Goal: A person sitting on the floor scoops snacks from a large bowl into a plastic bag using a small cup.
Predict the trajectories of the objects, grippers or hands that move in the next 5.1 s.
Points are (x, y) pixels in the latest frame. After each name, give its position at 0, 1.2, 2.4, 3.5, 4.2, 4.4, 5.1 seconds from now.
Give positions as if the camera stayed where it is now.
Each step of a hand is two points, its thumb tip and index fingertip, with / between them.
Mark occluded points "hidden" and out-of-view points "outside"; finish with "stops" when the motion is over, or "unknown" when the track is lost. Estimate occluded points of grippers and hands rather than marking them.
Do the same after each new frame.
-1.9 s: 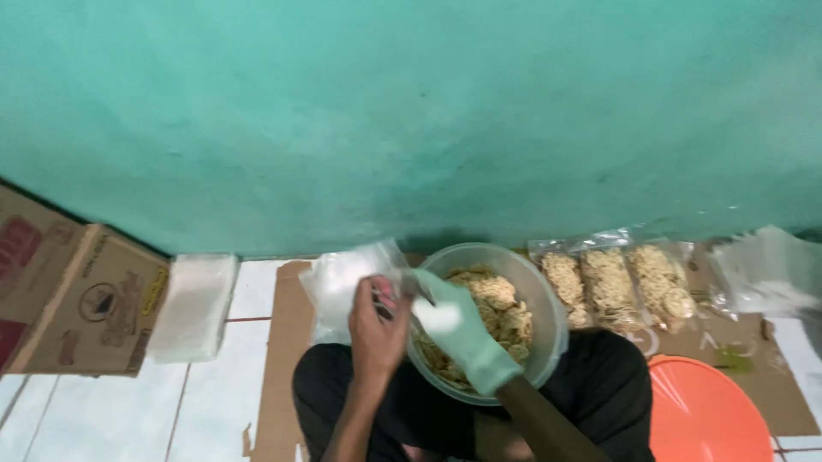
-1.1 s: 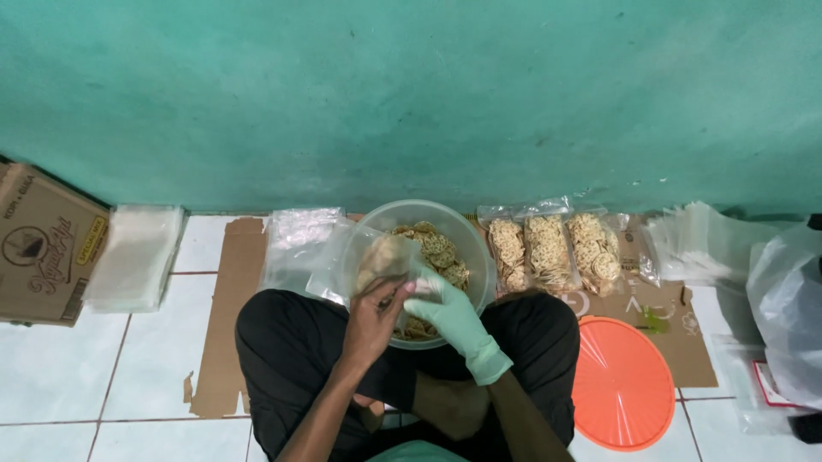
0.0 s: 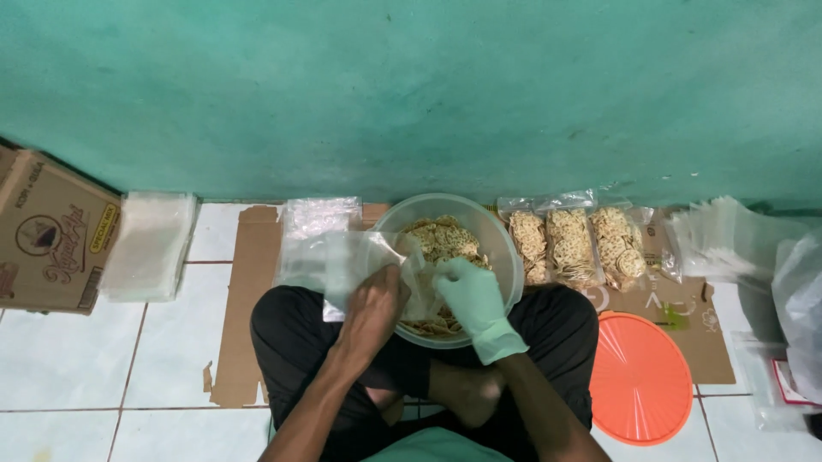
clear plastic bag: (370, 273) (353, 275) (388, 279) (455, 292) (466, 301) (465, 302) (462, 312)
left hand: (401, 285)/(398, 288) (453, 307)/(453, 243) (437, 321)/(453, 272) (385, 240)/(388, 240) (400, 241)/(398, 252) (398, 242)/(400, 251) (480, 372)/(486, 272)
right hand: (438, 281)/(440, 270) (423, 285)/(420, 251) (461, 262)/(450, 244) (389, 287)/(384, 250) (400, 292)/(409, 249) (406, 284)/(410, 253) (419, 284)/(411, 271)

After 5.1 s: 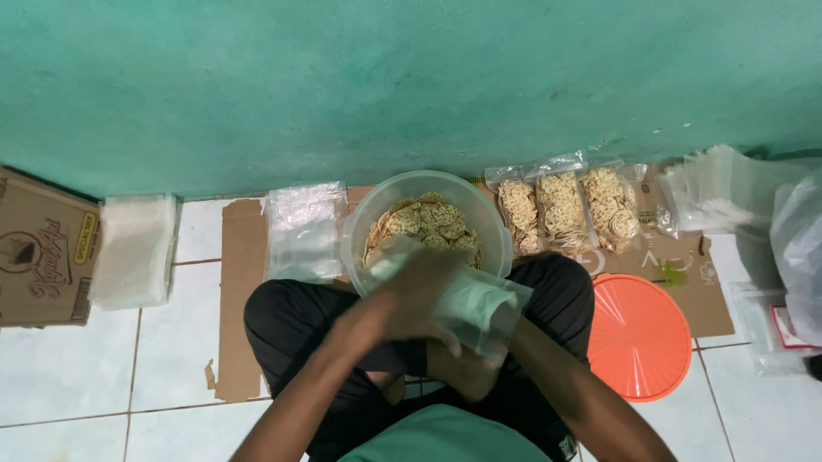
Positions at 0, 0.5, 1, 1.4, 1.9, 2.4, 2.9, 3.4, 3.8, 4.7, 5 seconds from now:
clear plastic bag: (450, 295) (360, 253) (361, 273) (365, 280) (361, 276) (362, 273) (366, 273) (359, 279) (355, 277) (366, 277) (365, 278)
round tempeh chip: hidden hidden hidden hidden (424, 246) (403, 245) (383, 267) hidden hidden hidden hidden
left hand: (468, 355)/(470, 253) (433, 279)/(437, 242) (394, 303)/(363, 242) (393, 311)/(364, 253) (392, 306)/(363, 248) (398, 293)/(368, 254) (399, 290)/(370, 251) (393, 299)/(350, 238) (384, 308)/(351, 244) stops
right hand: (405, 270)/(397, 258) (444, 251)/(436, 251) (444, 259)/(436, 245) (439, 256)/(439, 249) (429, 241)/(437, 232) (413, 240)/(415, 238) (394, 254)/(393, 252) (441, 219)/(438, 215) (435, 260)/(424, 242) (398, 262)/(394, 243) (404, 247)/(401, 240)

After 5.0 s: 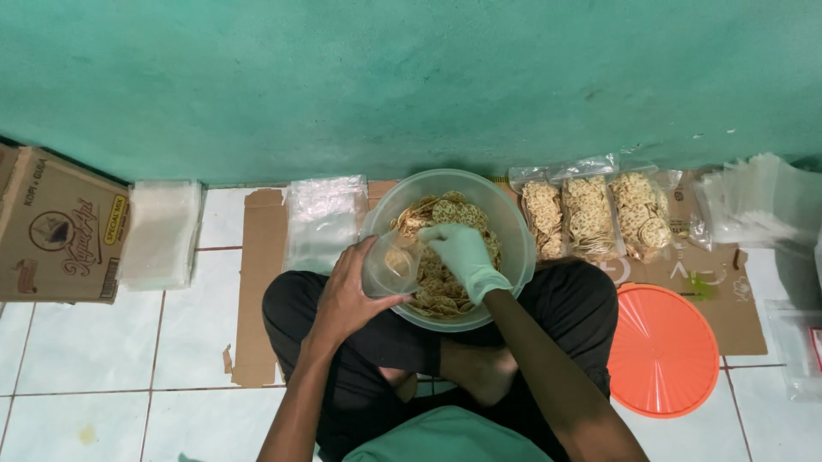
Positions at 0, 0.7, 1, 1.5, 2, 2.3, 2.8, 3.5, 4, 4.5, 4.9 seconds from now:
round tempeh chip: (415, 234) (402, 258) hidden hidden hidden hidden hidden hidden hidden hidden hidden
round tempeh chip: hidden hidden hidden hidden hidden (425, 227) (408, 256) hidden hidden hidden hidden
right hand: (425, 240)/(422, 233) (424, 248)/(413, 231) (451, 245)/(449, 233) (424, 227)/(420, 207) (425, 234)/(427, 223) (436, 224)/(443, 218) (419, 249)/(418, 238) (454, 253)/(436, 240) (446, 243)/(445, 247) (470, 251)/(452, 214) (459, 247)/(463, 224)

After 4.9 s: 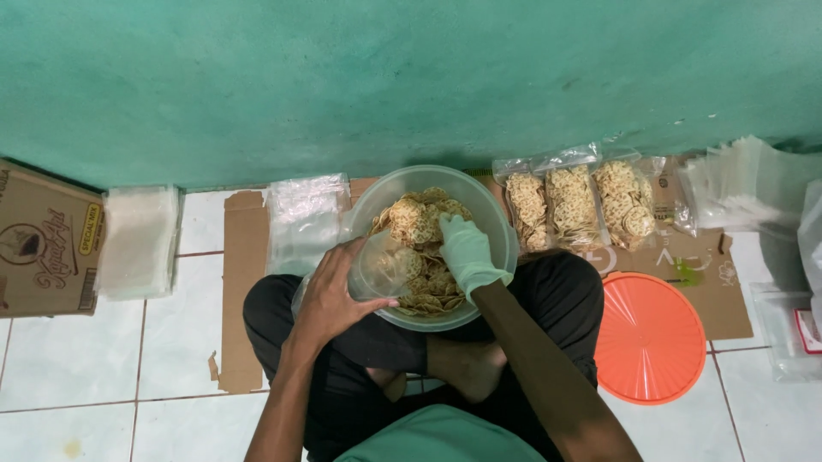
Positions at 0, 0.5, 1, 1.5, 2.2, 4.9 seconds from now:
right hand: (443, 245)/(445, 222) (440, 239)/(447, 229) (434, 220)/(442, 208) (394, 230)/(396, 215) (456, 246)/(449, 218) (435, 258)/(429, 237)

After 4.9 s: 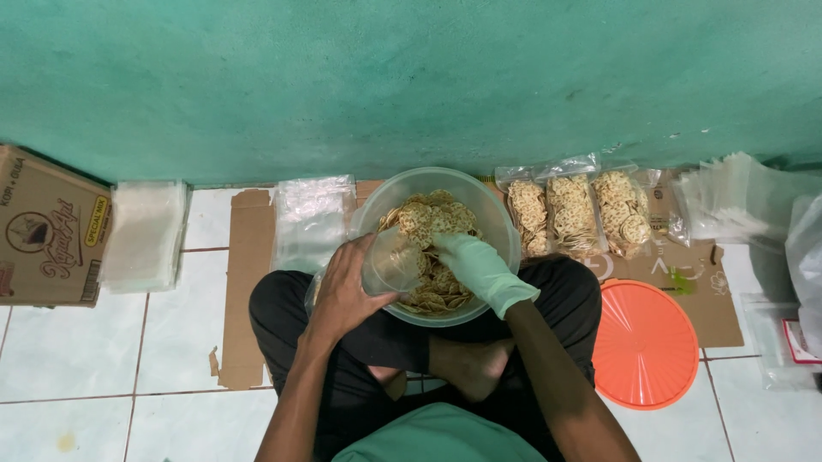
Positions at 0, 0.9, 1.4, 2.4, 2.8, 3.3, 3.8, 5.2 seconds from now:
round tempeh chip: hidden hidden hidden (424, 246) (379, 266) hidden hidden hidden
right hand: (444, 259)/(438, 239) (425, 236)/(422, 225) (465, 273)/(462, 266) (442, 242)/(434, 226) (431, 238)/(428, 230) (443, 282)/(429, 259) (438, 254)/(440, 245) (419, 248)/(414, 244)

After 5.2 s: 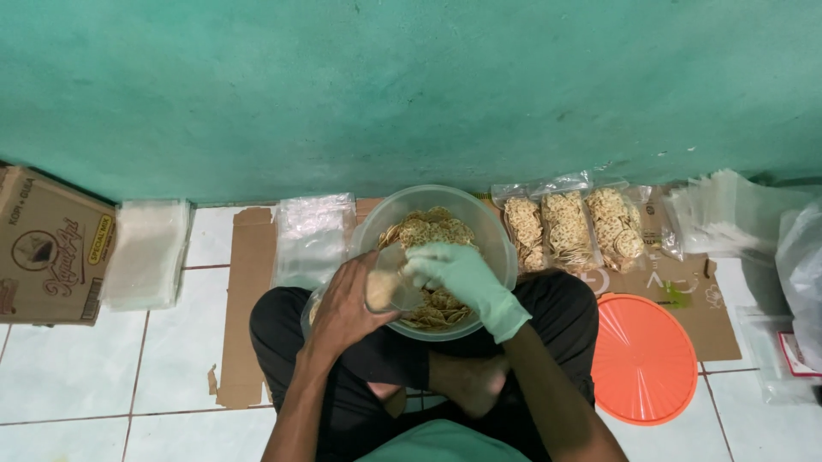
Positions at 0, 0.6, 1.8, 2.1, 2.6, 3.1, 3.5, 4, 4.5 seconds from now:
clear plastic bag: (376, 284) (376, 283) (374, 284) (375, 285) (375, 285) (377, 285) (361, 292) (374, 281) (375, 282)
right hand: (416, 260)/(411, 257) (440, 291)/(435, 273) (429, 254)/(424, 239) (434, 255)/(423, 245) (426, 300)/(411, 280) (416, 304)/(408, 281) (429, 277)/(424, 268) (454, 256)/(447, 246) (438, 250)/(430, 243)

